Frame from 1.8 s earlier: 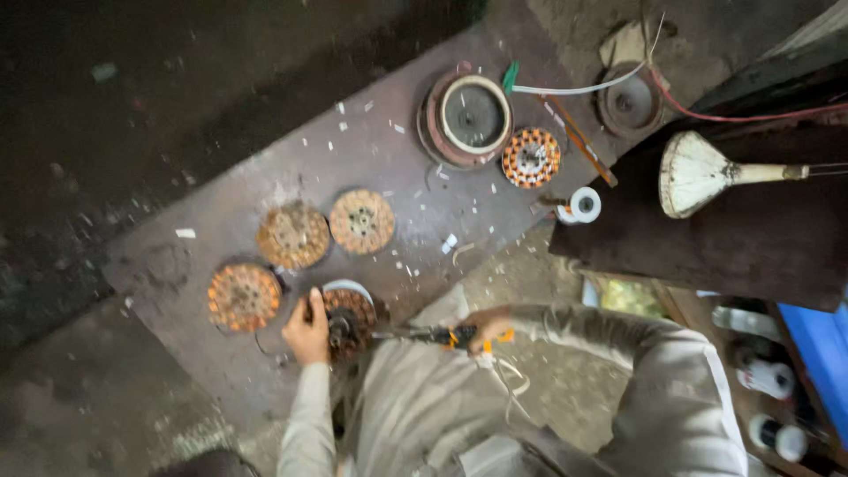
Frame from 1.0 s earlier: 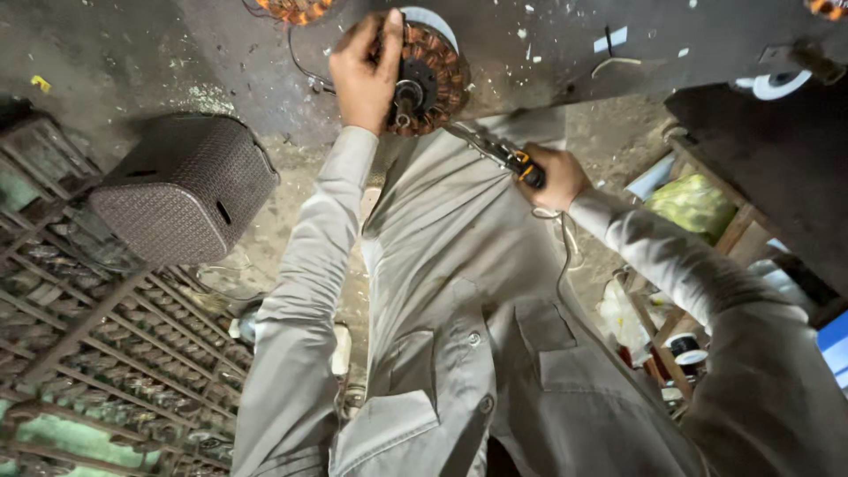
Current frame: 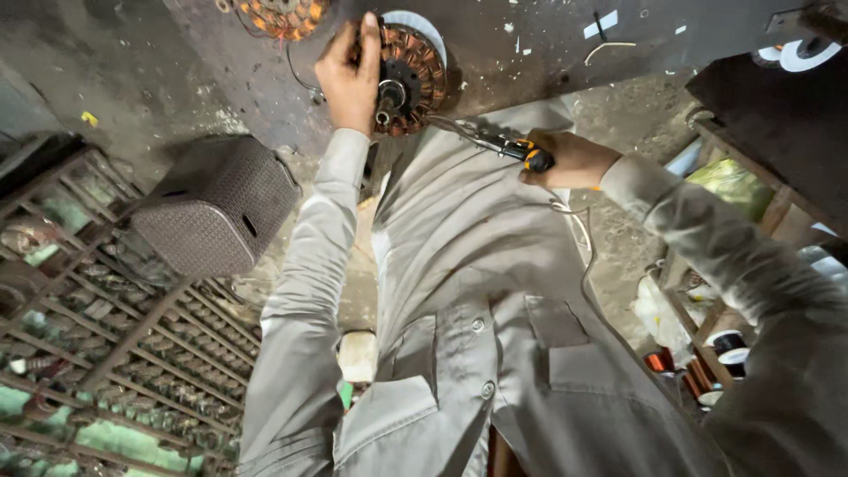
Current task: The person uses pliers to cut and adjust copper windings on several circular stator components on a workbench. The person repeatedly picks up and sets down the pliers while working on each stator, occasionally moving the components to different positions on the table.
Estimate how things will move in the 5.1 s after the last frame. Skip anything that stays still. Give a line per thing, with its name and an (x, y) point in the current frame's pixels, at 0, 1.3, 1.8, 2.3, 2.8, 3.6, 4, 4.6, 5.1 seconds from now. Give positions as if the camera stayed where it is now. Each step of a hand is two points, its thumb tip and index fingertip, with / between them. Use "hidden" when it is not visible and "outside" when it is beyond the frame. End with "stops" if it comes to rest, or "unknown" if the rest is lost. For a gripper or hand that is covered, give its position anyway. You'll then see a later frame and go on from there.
orange and black cutting pliers: (501, 144) (521, 134) (525, 121) (503, 110) (495, 109) (489, 119) (515, 125) (504, 126) (492, 126)
dark copper-wound stator: (401, 81) (408, 67) (394, 64) (392, 59) (393, 62) (387, 56) (399, 64) (401, 70) (403, 75)
left hand: (371, 12)/(363, 33) outside (354, 10)/outside (348, 10)/(354, 23) (349, 9)/(362, 16) outside/(357, 21) (358, 8)/outside outside/(361, 4) (342, 5)/(360, 13)
right hand: (521, 177)/(529, 156) (543, 180)/(537, 153) (549, 162)/(535, 150) (529, 142)/(524, 129) (518, 133)/(520, 125) (509, 150)/(511, 139) (521, 159)/(518, 129) (522, 152)/(529, 135) (515, 140)/(522, 126)

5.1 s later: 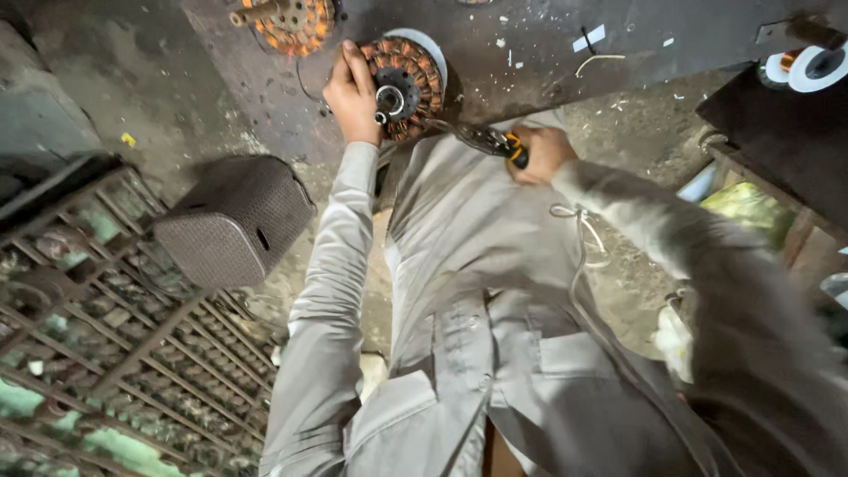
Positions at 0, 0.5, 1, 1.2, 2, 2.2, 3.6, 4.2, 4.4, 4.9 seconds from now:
orange and black cutting pliers: (488, 140) (527, 148) (524, 145) (517, 133) (512, 149) (513, 143) (518, 72) outside outside (753, 4)
dark copper-wound stator: (399, 89) (399, 78) (406, 80) (405, 82) (404, 97) (404, 94) (383, 52) (376, 33) (458, 21) outside
left hand: (344, 27)/(362, 36) (327, 48)/(337, 42) (367, 17)/(366, 28) (364, 20)/(362, 24) (368, 43)/(362, 39) (368, 41)/(362, 36) (428, 60)/(392, 16) outside outside outside
right hand: (510, 153)/(517, 140) (543, 185)/(538, 161) (538, 184)/(539, 172) (534, 171)/(533, 161) (520, 180)/(528, 165) (523, 179)/(535, 163) (529, 100)/(525, 60) (629, 11)/outside (693, 37)/(679, 19) (740, 54)/(733, 30)

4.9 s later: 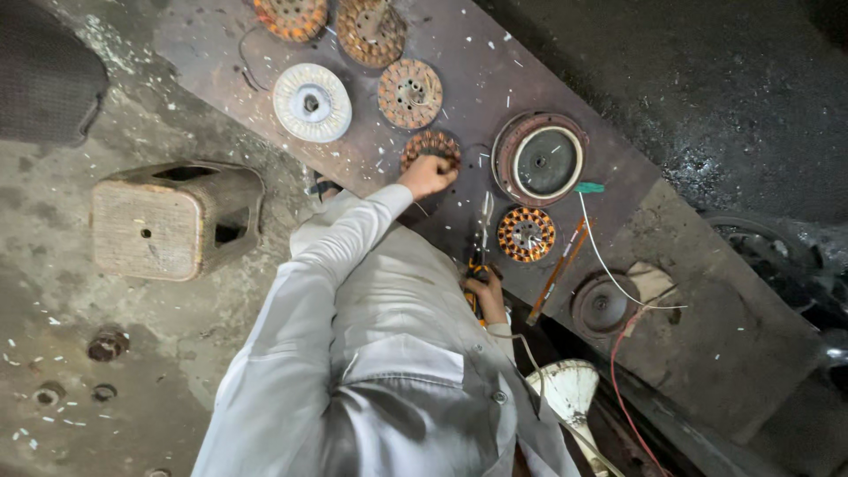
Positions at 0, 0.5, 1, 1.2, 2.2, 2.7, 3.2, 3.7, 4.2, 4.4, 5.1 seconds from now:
orange and black cutting pliers: (478, 258) (478, 151) (474, 136) (482, 163) (449, 264) (548, 164) (515, 125) (474, 124) (495, 114) (503, 108) (538, 190)
pale tan stator: (409, 93) (409, 93) (409, 93) (409, 93) (416, 101) (410, 101) (409, 100) (407, 105) (409, 108) (407, 105) (428, 73)
left hand: (463, 172)/(454, 172) (502, 183)/(493, 160) (504, 163)/(491, 142) (454, 196)/(469, 145) (418, 128)/(443, 113) (423, 142)/(402, 53) (411, 143)/(406, 57) (401, 146)/(404, 56) (403, 155)/(407, 62) (408, 147)/(403, 52) (447, 87)/(443, 83)
right hand: (464, 276)/(467, 265) (467, 190)/(481, 165) (458, 188)/(480, 165) (438, 210)/(447, 204) (394, 271)/(398, 278) (500, 155)/(503, 165) (486, 110)/(481, 125) (473, 129)/(462, 146) (482, 127)/(466, 146) (470, 115)/(462, 133) (495, 214)/(488, 218)

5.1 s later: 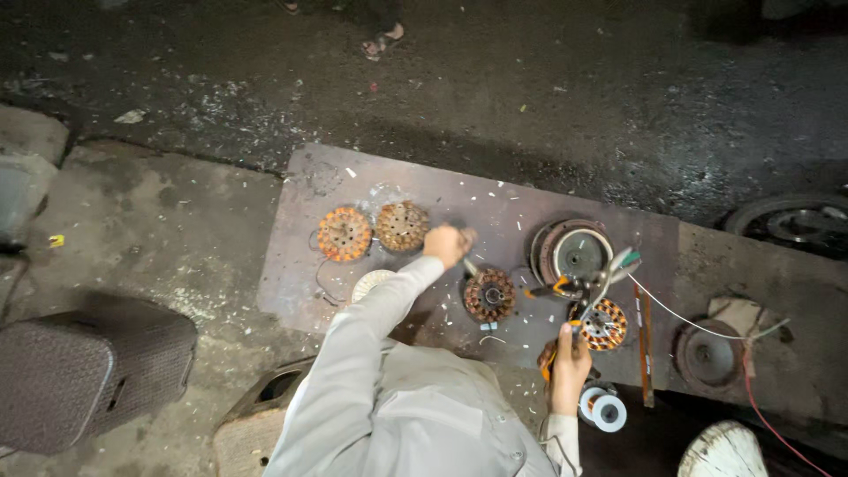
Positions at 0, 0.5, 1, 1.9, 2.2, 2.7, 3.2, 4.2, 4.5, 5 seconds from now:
orange and black cutting pliers: (587, 291) (552, 350) (542, 400) outside outside outside outside outside outside outside
pale tan stator: (453, 238) (465, 255) (465, 255) hidden hidden hidden hidden hidden hidden hidden
left hand: (471, 240)/(465, 238) (469, 268)/(460, 262) (529, 400)/(548, 373) outside outside outside outside outside outside outside
right hand: (562, 326)/(557, 331) (528, 373)/(534, 377) (500, 424)/(524, 421) outside outside outside outside outside outside outside

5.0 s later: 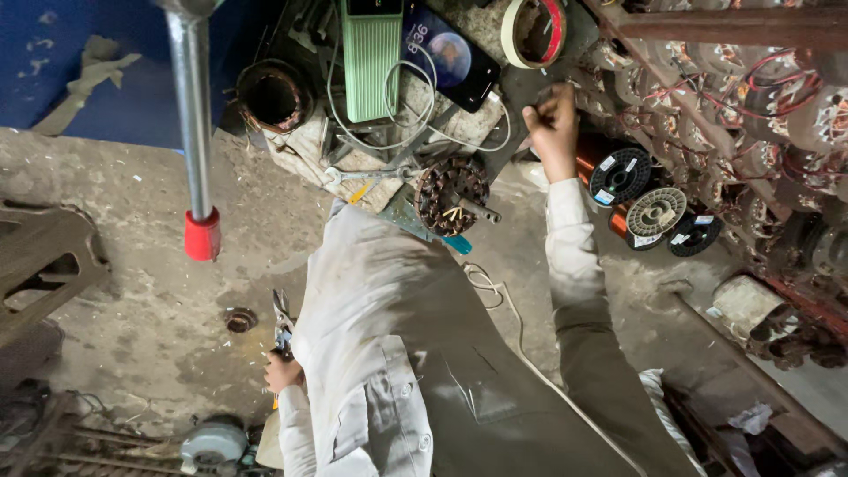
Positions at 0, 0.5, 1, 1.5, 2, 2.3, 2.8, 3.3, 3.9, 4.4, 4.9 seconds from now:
orange and black cutting pliers: (282, 331) (283, 331) (284, 326) (255, 319) (283, 315) (282, 305) (273, 292) (240, 266) outside outside outside
left hand: (306, 344)/(267, 345) (308, 338)/(262, 341) (308, 333)/(267, 340) (290, 331)/(241, 333) (300, 335)/(262, 330) (298, 325)/(264, 317) (290, 314)/(255, 302) (257, 286)/(231, 274) outside outside outside
right hand: (526, 111)/(546, 92) (530, 115)/(550, 88) (531, 114)/(552, 89) (527, 82)/(550, 71) (541, 86)/(561, 84) (544, 88)/(567, 83) (550, 83)/(559, 81) (560, 99)/(575, 85) (32, 409)/outside outside outside

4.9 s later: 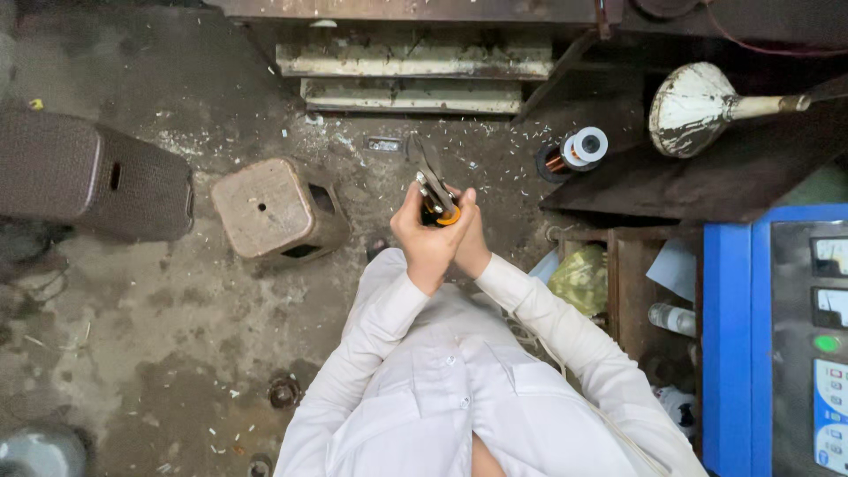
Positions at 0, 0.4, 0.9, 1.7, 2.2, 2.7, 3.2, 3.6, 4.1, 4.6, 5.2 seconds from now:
orange and black cutting pliers: (436, 199) (458, 110) (482, 61) (424, 72) (413, 114) (409, 125) (394, 117) (388, 120) (401, 113) (387, 109) (373, 120)
left hand: (473, 196)/(448, 191) (428, 103)/(424, 76) outside outside outside outside outside outside outside outside outside
right hand: (437, 215)/(442, 194) (451, 131)/(460, 122) (469, 78)/(480, 83) (404, 87)/(418, 94) (392, 127)/(407, 132) (392, 139)/(405, 146) (380, 136)/(389, 156) (361, 141)/(371, 152) (392, 132)/(397, 147) (380, 125)/(380, 136) (360, 141)/(361, 137)

